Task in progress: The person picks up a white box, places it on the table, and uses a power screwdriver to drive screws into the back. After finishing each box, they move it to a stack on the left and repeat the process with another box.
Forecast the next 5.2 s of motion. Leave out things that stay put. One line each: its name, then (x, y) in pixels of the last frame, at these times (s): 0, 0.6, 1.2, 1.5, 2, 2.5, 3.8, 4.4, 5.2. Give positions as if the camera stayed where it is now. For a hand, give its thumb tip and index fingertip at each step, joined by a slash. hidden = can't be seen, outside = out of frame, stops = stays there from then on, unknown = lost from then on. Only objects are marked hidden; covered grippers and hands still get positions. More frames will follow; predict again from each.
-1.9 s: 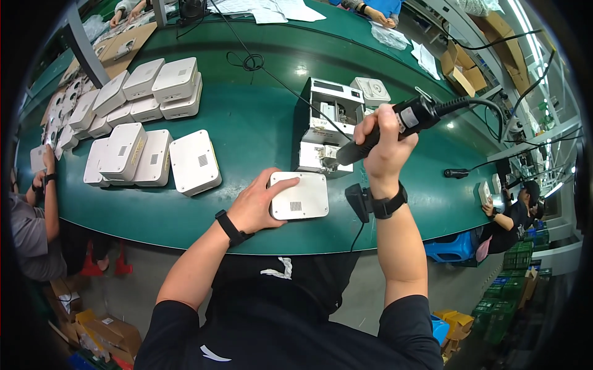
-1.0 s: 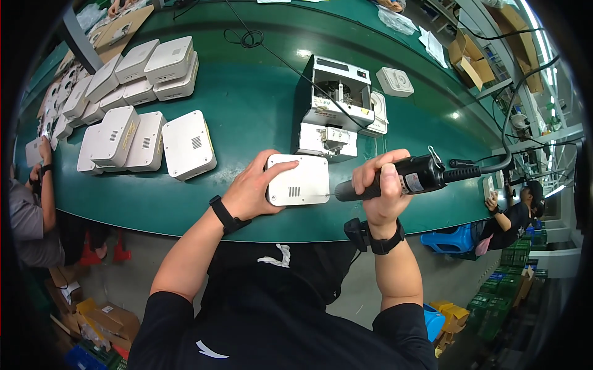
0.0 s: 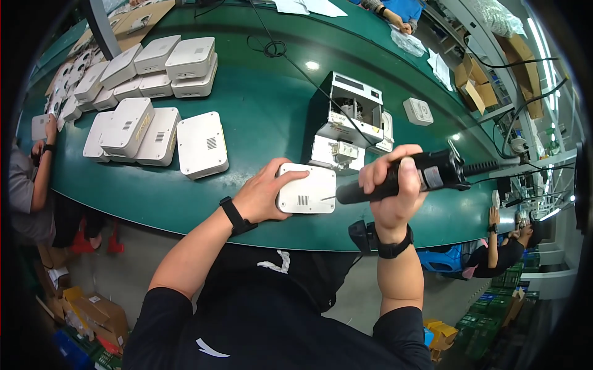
black power screwdriver: (406, 178) (379, 208) (414, 142) (399, 169) (347, 200) (347, 195) (414, 216) (430, 157) (399, 161)
white plastic box: (307, 189) (307, 188) (306, 189) (303, 189) (299, 187) (300, 190) (356, 60) stops
white plastic box: (202, 144) (202, 144) (202, 144) (202, 144) (202, 144) (202, 144) (207, 154) (289, 202) (307, 196)
left hand: (288, 212)/(306, 174) (289, 213)/(308, 177) (289, 214)/(308, 177) (290, 214)/(309, 176) (290, 215)/(310, 176) (290, 218)/(308, 177) (227, 169)/(224, 140) (273, 227)/(293, 192) (293, 222)/(308, 179)
right hand: (406, 157)/(394, 153) (363, 203)/(363, 188) (416, 119)/(406, 117) (403, 146)/(392, 142) (323, 201)/(326, 179) (344, 190)/(336, 173) (419, 200)/(414, 201) (429, 135)/(424, 134) (390, 143)/(387, 145)

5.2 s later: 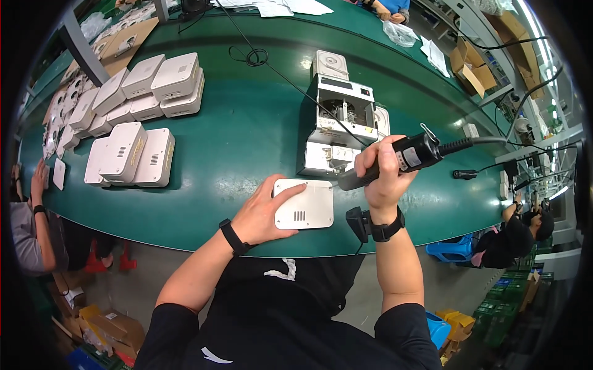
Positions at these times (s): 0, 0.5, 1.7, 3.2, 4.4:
black power screwdriver: (393, 161) (395, 156) (384, 150) (361, 160) (406, 197)
white plastic box: (304, 203) hidden hidden (318, 201) (308, 200)
right hand: (382, 143)/(379, 145) (384, 137)/(382, 137) (376, 136)/(373, 135) (335, 148)/(339, 140) (397, 183)/(396, 175)

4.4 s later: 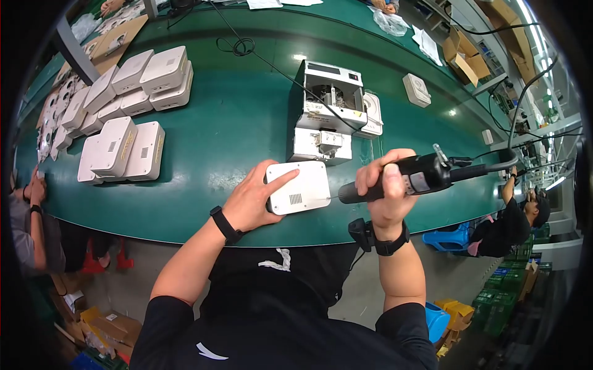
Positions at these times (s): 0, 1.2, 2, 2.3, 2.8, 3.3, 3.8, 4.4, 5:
black power screwdriver: (398, 180) (395, 165) (379, 200) (367, 200) (405, 139) (393, 139) (382, 156) (324, 210) (388, 195)
white plastic box: (298, 187) (295, 186) (294, 186) (294, 185) (294, 186) (293, 186) (291, 186) (289, 186) (269, 199)
left hand: (280, 212)/(299, 171) (280, 212)/(298, 170) (281, 211)/(299, 171) (281, 213)/(299, 171) (282, 212)/(299, 172) (283, 213)/(299, 172) (284, 212)/(300, 171) (283, 213)/(301, 172) (271, 223)/(277, 180)
right hand: (388, 166)/(387, 158) (386, 148)/(378, 139) (361, 195)/(360, 177) (348, 201)/(351, 182) (401, 117)/(394, 111) (387, 115)/(379, 115) (378, 134)/(369, 130) (289, 215)/(302, 187) (406, 182)/(390, 162)

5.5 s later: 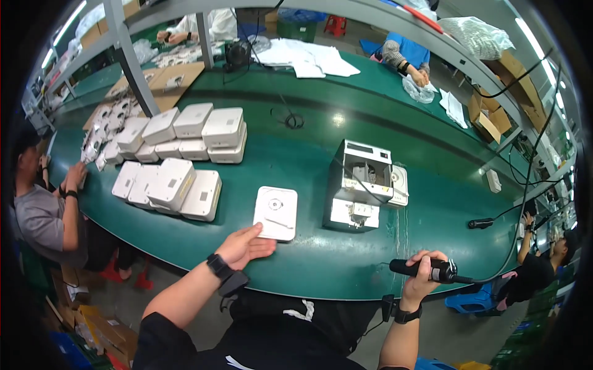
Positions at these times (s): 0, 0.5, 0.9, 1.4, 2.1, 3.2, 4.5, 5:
black power screwdriver: (424, 269) (432, 265) (434, 261) (430, 246) (417, 206) (419, 208) (416, 204) (403, 209)
white plastic box: (275, 214) (332, 119) stops
white plastic box: (171, 183) (171, 183) (180, 182) (332, 257) (335, 252) (336, 251) (340, 251) (348, 249)
left hand: (262, 224)/(269, 228) (265, 199)/(252, 166) (188, 209)/(171, 178) (315, 278)/(334, 248) (318, 273)/(335, 239) (321, 273)/(338, 241) (326, 273)/(343, 241) (333, 271)/(351, 239)
right hand: (425, 256)/(430, 253) (438, 250)/(437, 250) (440, 248)/(440, 247) (427, 229)/(429, 229) (406, 187)/(404, 188) (410, 189)/(409, 189) (404, 187)/(403, 186) (392, 193)/(389, 192)

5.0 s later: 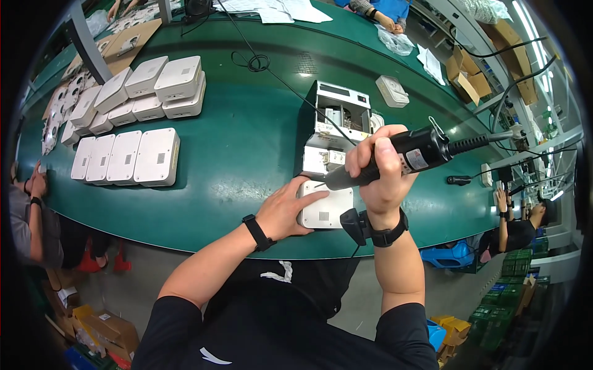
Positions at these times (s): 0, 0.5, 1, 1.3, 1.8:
black power screwdriver: (392, 160) (364, 165) (399, 154) (397, 148) (393, 198)
white plastic box: (325, 204) (321, 205) (307, 205) (305, 201) hidden
left hand: (309, 229)/(328, 193) (310, 229)/(328, 196) (294, 231)/(310, 195) (290, 227)/(304, 190) unknown
right hand: (379, 140)/(375, 140) (340, 153)/(345, 151) (388, 131)/(386, 131) (389, 129)/(386, 132) (385, 184)/(384, 180)

